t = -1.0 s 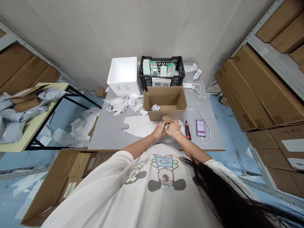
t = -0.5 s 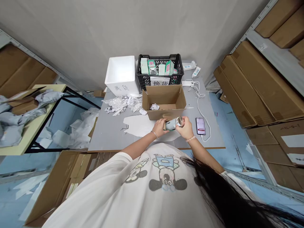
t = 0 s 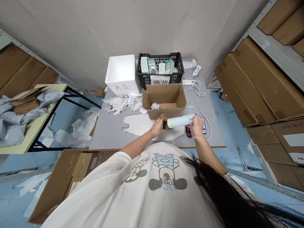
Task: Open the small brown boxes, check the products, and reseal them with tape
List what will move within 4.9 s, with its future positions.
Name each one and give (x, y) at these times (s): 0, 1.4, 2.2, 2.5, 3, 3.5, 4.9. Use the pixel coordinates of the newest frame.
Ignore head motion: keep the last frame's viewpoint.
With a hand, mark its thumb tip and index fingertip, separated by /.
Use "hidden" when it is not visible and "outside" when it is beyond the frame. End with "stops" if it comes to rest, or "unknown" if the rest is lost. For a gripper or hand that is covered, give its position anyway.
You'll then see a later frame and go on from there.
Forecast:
pale green cylindrical bottle: (181, 121) (174, 122) (166, 128) (162, 127) hidden hidden hidden
green and white product box: (164, 123) (164, 125) (164, 126) (160, 126) (161, 126) (161, 127) (162, 97)
left hand: (166, 132)/(166, 120) (167, 133)/(166, 121) (164, 134)/(166, 123) (163, 133)/(156, 120) (161, 133)/(159, 128) (162, 132)/(160, 124) (147, 103)/(146, 96)
right hand: (193, 117)/(193, 119) (178, 117)/(184, 120) (165, 131)/(168, 129) (167, 125)/(168, 121) (164, 127)/(167, 123) (163, 128)/(162, 126) (167, 111)/(170, 100)

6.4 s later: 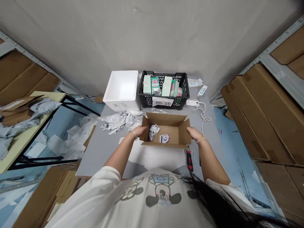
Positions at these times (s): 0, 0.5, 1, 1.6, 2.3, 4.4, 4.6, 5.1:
brown shipping carton with white label: (165, 130) (163, 143) (160, 152) (159, 152) (163, 141) (162, 145) stops
crumpled printed paper packing: (158, 134) hidden hidden hidden hidden hidden hidden (162, 150)
left hand: (148, 128)/(145, 130) (139, 153)/(140, 150) (132, 163)/(131, 161) (144, 130)/(145, 134) (142, 143)/(139, 135) (144, 147)/(144, 144) (144, 148)/(140, 143) (141, 125)/(138, 130)
right hand: (185, 130)/(184, 132) (185, 159)/(182, 153) (189, 169)/(184, 159) (176, 132)/(175, 136) (181, 148)/(188, 138) (181, 141)/(182, 142) (184, 146)/(181, 143) (187, 163)/(181, 155)

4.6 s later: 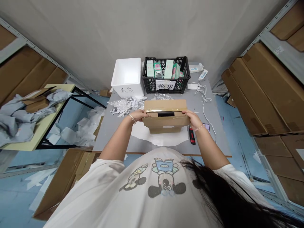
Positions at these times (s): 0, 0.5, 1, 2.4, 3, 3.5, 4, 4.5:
brown shipping carton with white label: (166, 115) (166, 116) (166, 120) (171, 120) (168, 116) (163, 99) (166, 123) (153, 121)
left hand: (151, 117)/(147, 115) (147, 100)/(145, 105) (150, 96)/(149, 101) (139, 116)/(142, 115) (154, 130)/(151, 127) (141, 106)/(139, 102) (145, 120)/(146, 120) (130, 142)/(130, 138)
right hand: (185, 114)/(183, 113) (188, 124)/(183, 120) (189, 139)/(181, 135) (201, 136)/(196, 120) unknown

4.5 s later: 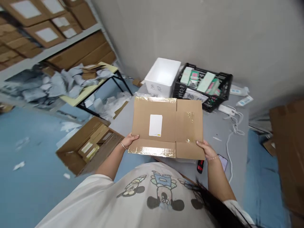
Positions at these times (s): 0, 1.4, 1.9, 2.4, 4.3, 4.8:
brown shipping carton with white label: (167, 127) (124, 108) stops
small taped brown box: hidden (105, 141) (105, 141) (105, 141) (107, 146) (87, 142)

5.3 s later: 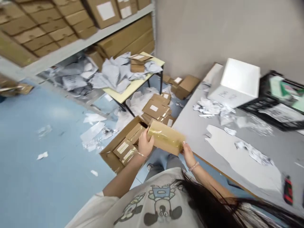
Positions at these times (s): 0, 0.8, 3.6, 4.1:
small taped brown box: (166, 137) (234, 142) (231, 142) (231, 142)
longer taped brown box: (135, 133) hidden (148, 138) (211, 131)
left hand: (152, 137)/(150, 129) (237, 134)/(235, 125) (135, 135)/(131, 130) (212, 122)/(213, 114)
right hand: (183, 143)/(179, 145) (230, 155)/(225, 158) unknown

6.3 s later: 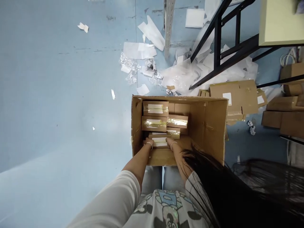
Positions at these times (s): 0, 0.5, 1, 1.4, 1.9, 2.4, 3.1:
small taped brown box with white label: (160, 141) (198, 149) outside hidden hidden outside outside

